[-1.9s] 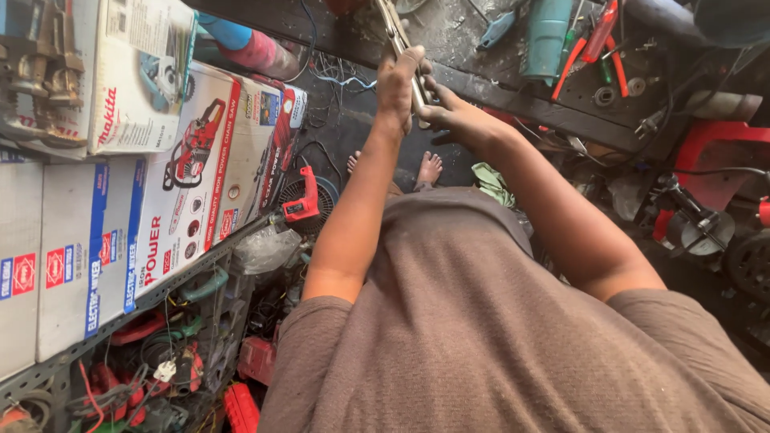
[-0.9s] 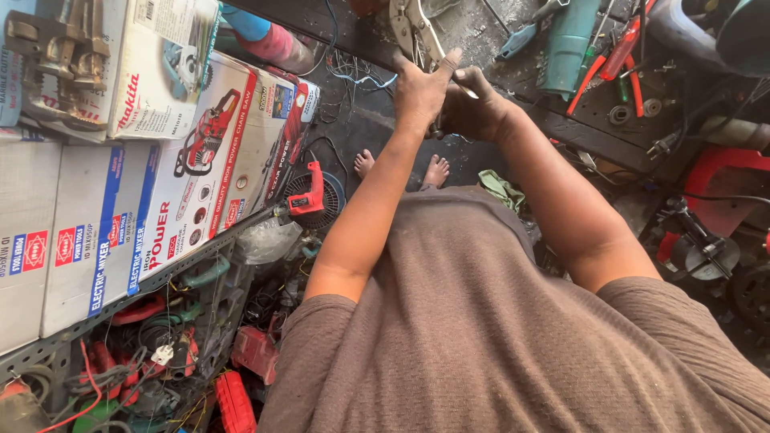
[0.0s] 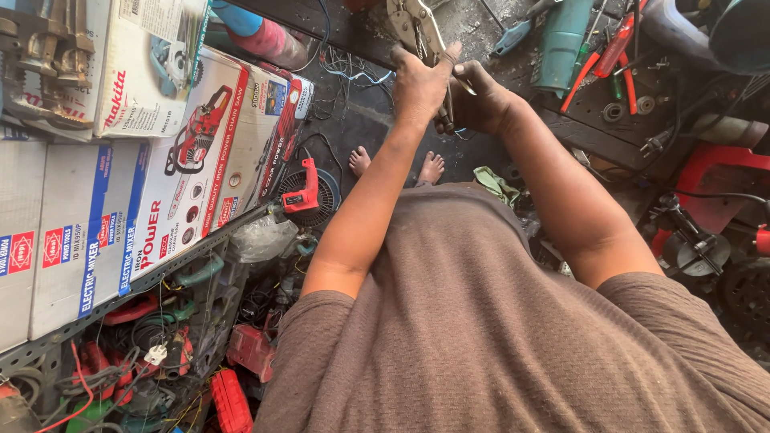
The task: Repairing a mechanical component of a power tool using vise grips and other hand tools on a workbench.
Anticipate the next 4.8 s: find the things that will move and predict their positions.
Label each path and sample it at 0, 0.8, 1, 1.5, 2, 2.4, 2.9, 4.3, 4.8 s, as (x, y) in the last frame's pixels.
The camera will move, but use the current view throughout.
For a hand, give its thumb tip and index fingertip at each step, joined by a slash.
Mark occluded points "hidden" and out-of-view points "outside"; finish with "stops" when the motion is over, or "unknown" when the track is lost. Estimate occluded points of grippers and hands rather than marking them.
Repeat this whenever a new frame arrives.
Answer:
silver vise grip pliers: (425, 42) (426, 38) (427, 43) (441, 93) (448, 82) (448, 86) (447, 80) (443, 6) outside
red power tool with metal head: (365, 5) (365, 5) (365, 5) hidden hidden hidden hidden hidden outside
right hand: (459, 66)/(424, 99) (441, 79)/(426, 103) (437, 84)/(427, 106) (431, 65)/(429, 95) (444, 80)/(434, 94) (446, 133)/(449, 135) (454, 120)/(452, 138) (439, 49)/(455, 77) (502, 5)/(529, 26)

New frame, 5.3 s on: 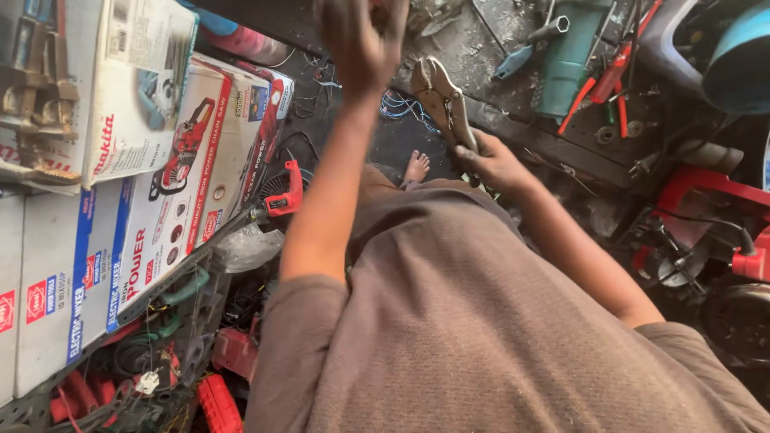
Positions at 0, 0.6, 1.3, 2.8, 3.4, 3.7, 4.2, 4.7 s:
silver vise grip pliers: (445, 106) (409, 123) (420, 101) (423, 96) (418, 94) (418, 100) stops
right hand: (456, 151)/(449, 142) (447, 176)/(445, 160) (417, 135)/(437, 118) (414, 134)/(398, 122) (411, 131)/(397, 129) (414, 131)/(397, 127) (412, 126)/(397, 126) (404, 129)/(396, 124)

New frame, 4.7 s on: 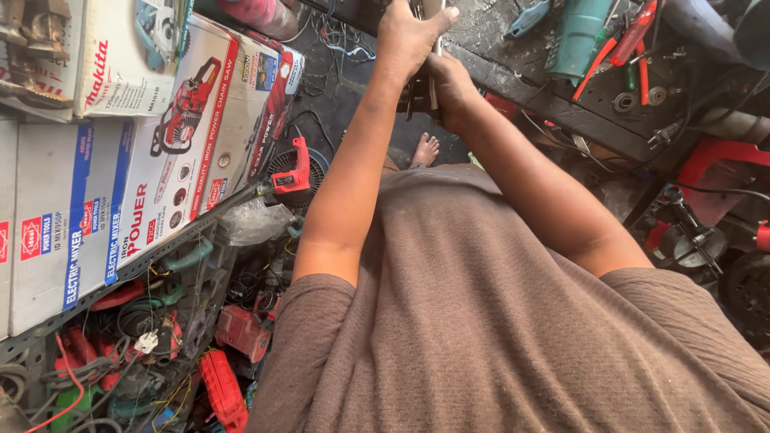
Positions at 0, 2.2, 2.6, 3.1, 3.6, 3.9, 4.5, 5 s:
silver vise grip pliers: (431, 26) (443, 0) outside outside outside outside outside outside
right hand: (417, 53)/(409, 53) (427, 49)/(435, 69) (435, 57)/(428, 51) (454, 59)/(441, 23) (438, 52)/outside (441, 38)/(446, 39) (418, 11)/(415, 29) (428, 39)/(433, 37)

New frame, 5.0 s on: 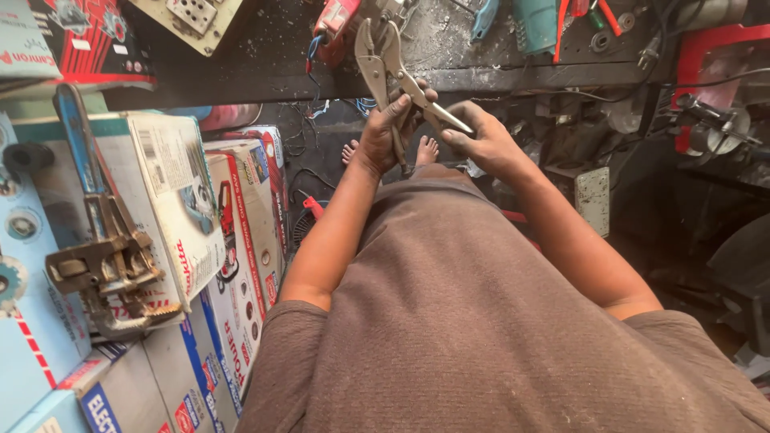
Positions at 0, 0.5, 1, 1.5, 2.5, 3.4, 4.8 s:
silver vise grip pliers: (392, 79) (411, 83) (424, 87) (419, 94) (416, 96) (423, 94) (427, 99)
left hand: (405, 97)/(421, 83) (420, 99)/(439, 78) (446, 100)/(451, 75) (438, 100)/(443, 80) (431, 102)/(437, 81) (439, 102)/(446, 84) (449, 106)/(459, 83)
right hand: (444, 132)/(443, 123) (434, 176)/(431, 179) (445, 179)/(443, 183) (452, 183)/(453, 189) (459, 174)/(452, 180) (453, 184)/(453, 185) (482, 171)/(484, 165)

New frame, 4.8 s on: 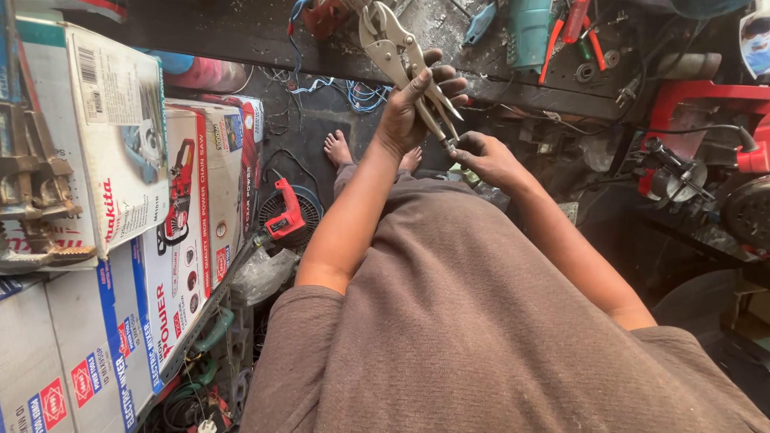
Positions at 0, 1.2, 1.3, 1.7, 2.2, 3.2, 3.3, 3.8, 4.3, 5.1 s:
silver vise grip pliers: (404, 66) (402, 67) (401, 65) (408, 64) (402, 64) (399, 49) stops
left hand: (424, 70)/(438, 51) (422, 67)/(428, 49) (421, 65)/(427, 46) (426, 74)/(437, 56) (408, 66)/(427, 55) (406, 54)/(428, 42) (405, 53)/(427, 41) (403, 44)/(424, 50) (405, 41)/(426, 46) (397, 43)/(425, 43)
right hand: (451, 154)/(454, 151) (442, 144)/(434, 162) (434, 155)/(432, 165) (449, 155)/(443, 144) (463, 88)/(452, 83) (460, 81)/(450, 69) (456, 84)/(448, 70) (455, 93)/(454, 75) (439, 130)/(441, 140) (440, 128)/(436, 145)

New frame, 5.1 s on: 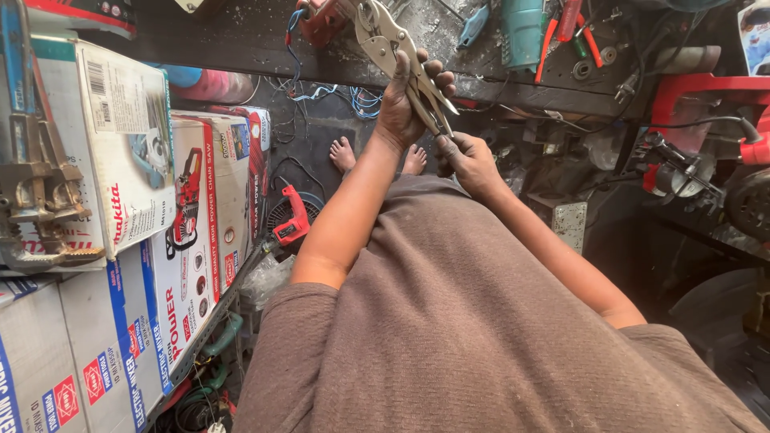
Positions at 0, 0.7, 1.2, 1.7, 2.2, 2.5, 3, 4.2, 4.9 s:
silver vise grip pliers: (397, 58) (394, 56) (393, 62) (394, 63) (393, 65) (386, 68) (387, 70) stops
left hand: (395, 57)/(422, 56) (394, 60)/(425, 61) (396, 61)/(424, 49) (402, 64)/(424, 54) (408, 68)/(421, 54) (393, 65)/(415, 56) (392, 69)/(414, 63) (400, 72)/(416, 63) (402, 74)/(419, 68)
right hand: (441, 138)/(437, 154) (433, 142)/(440, 151) (431, 146)/(433, 155) (424, 150)/(427, 156) (419, 126)/(427, 116) (449, 108)/(456, 97) (465, 106)/(472, 101) (441, 127)/(441, 126) (460, 119)/(462, 105)

